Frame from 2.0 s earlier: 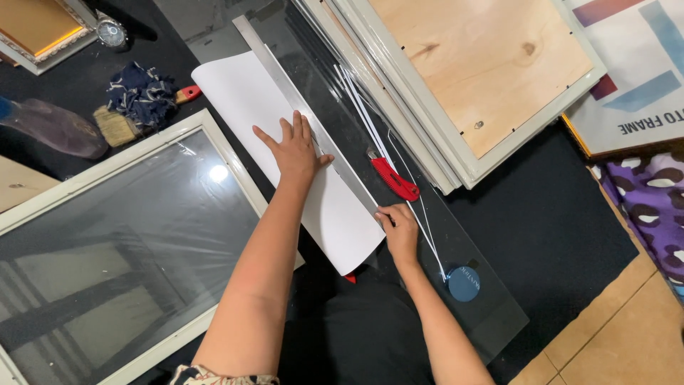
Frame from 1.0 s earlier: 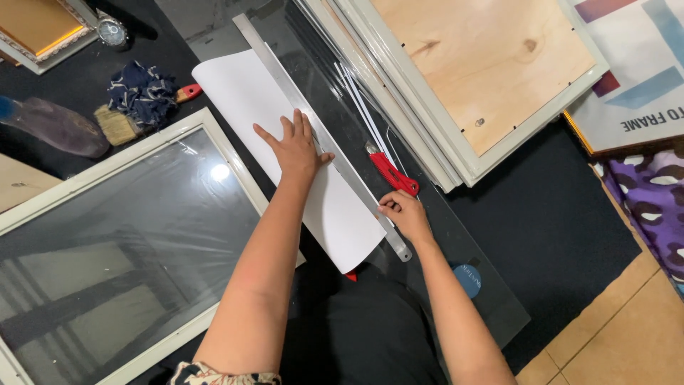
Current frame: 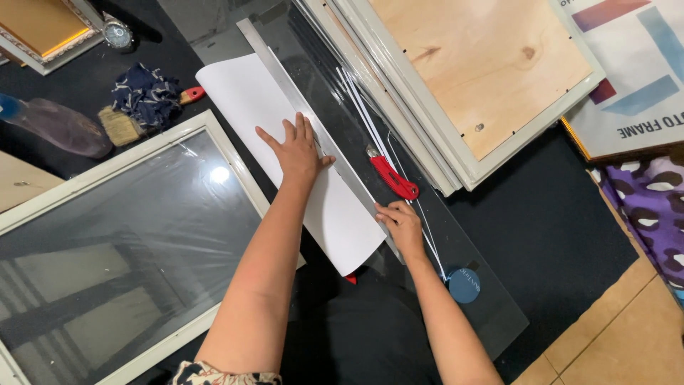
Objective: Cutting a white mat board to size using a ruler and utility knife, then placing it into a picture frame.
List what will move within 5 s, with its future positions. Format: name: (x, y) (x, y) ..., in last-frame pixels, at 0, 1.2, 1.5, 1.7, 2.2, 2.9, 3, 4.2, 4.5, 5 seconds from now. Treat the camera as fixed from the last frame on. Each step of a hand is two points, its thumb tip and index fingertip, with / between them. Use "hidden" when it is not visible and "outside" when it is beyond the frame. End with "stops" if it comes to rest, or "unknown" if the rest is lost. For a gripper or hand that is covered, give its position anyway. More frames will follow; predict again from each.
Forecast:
red utility knife: (392, 176) (392, 176) (392, 176) (392, 176) (392, 176) (386, 172) (386, 168) (353, 165) (356, 166) (357, 170)
left hand: (331, 160)/(307, 121) (331, 160)/(308, 122) (331, 160)/(307, 122) (331, 160)/(307, 122) (330, 160)/(307, 121) (331, 161)/(309, 124) (330, 160)/(308, 124) (302, 140)/(307, 109) (300, 140)/(307, 110) (309, 140)/(295, 115)
right hand: (378, 216)/(376, 206) (378, 215)/(376, 206) (378, 216)/(376, 207) (378, 216)/(377, 207) (386, 216)/(379, 209) (385, 188)/(396, 163) (386, 180)/(396, 162) (340, 182)/(362, 166) (349, 179)/(364, 168) (352, 185)/(364, 173)

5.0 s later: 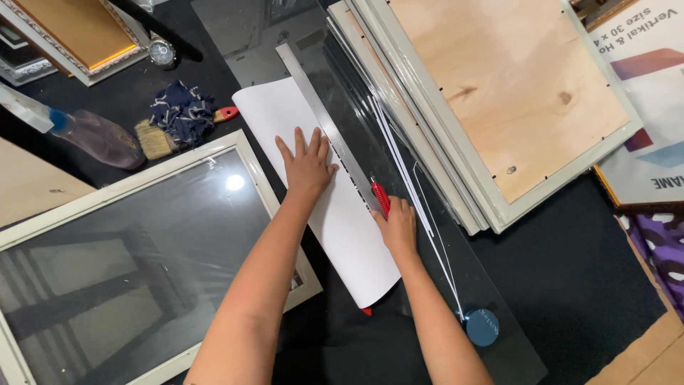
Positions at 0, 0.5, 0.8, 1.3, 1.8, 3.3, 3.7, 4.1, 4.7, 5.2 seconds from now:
red utility knife: (383, 200) (386, 198) (395, 196) (376, 205) (382, 208) (410, 272) (409, 274) stops
right hand: (374, 212)/(388, 201) (378, 208)/(390, 197) (388, 201)/(391, 194) (364, 211)/(376, 198) (377, 213)/(384, 204) (401, 274)/(413, 261) (400, 277)/(411, 263) (401, 279)/(409, 264) (402, 284)/(408, 265) (402, 284)/(408, 265)

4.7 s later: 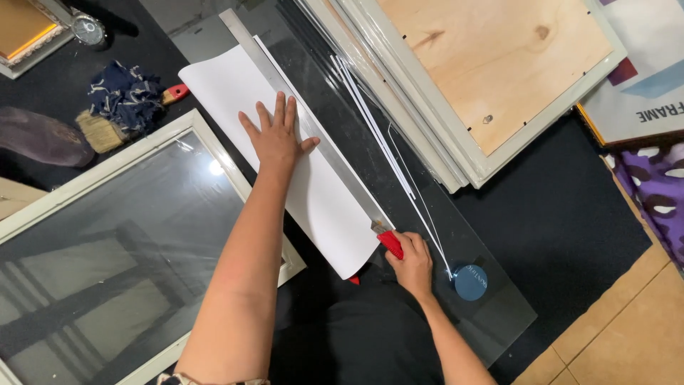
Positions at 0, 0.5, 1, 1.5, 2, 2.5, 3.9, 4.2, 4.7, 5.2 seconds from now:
long metal ruler: (316, 136) (314, 138) (310, 137) (312, 138) (311, 137) (314, 136) (247, 109) stops
red utility knife: (392, 245) (392, 245) (392, 245) (392, 246) (391, 246) (391, 245) (294, 60) (279, 51) (276, 55) (297, 84)
right hand: (389, 252)/(392, 233) (389, 253)/(393, 233) (389, 253)/(393, 234) (389, 253)/(393, 235) (389, 253)/(393, 235) (388, 253)/(392, 235) (292, 66)/(295, 57) (277, 54)/(282, 51) (277, 62)/(282, 57) (297, 93)/(303, 90)

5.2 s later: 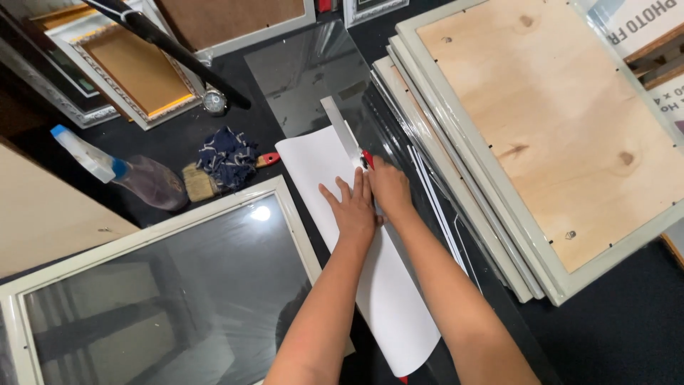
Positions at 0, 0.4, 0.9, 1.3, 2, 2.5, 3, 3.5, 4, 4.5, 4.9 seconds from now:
red utility knife: (371, 164) (359, 132) (358, 140) (374, 167) (356, 135) (376, 169) (379, 177) (388, 194) (397, 211) (403, 221) (408, 230)
right hand: (370, 171)/(375, 169) (358, 139)/(362, 138) (359, 150)/(362, 145) (374, 175)/(377, 169) (356, 141)/(360, 140) (375, 177)/(379, 172) (381, 186)/(384, 178) (392, 204)/(393, 193) (400, 221)/(401, 210) (404, 232)/(407, 220) (409, 241)/(412, 230)

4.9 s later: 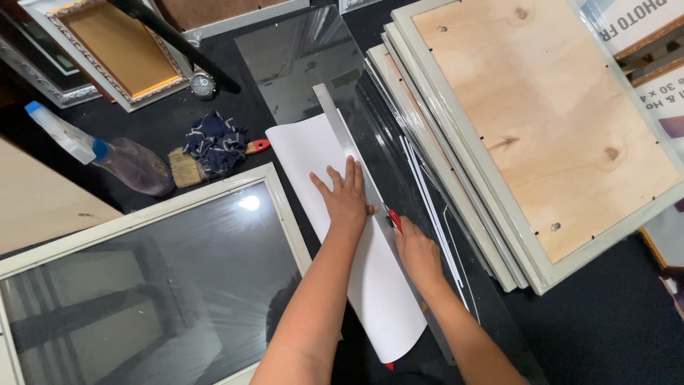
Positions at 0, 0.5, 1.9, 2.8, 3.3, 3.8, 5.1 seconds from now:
red utility knife: (397, 221) (392, 169) (374, 175) (397, 223) (397, 173) (350, 121) (393, 217)
right hand: (397, 232)/(401, 221) (387, 177)/(392, 168) (376, 184)/(378, 176) (398, 234)/(401, 221) (393, 182)/(397, 173) (349, 128)/(353, 125) (397, 229)/(399, 216)

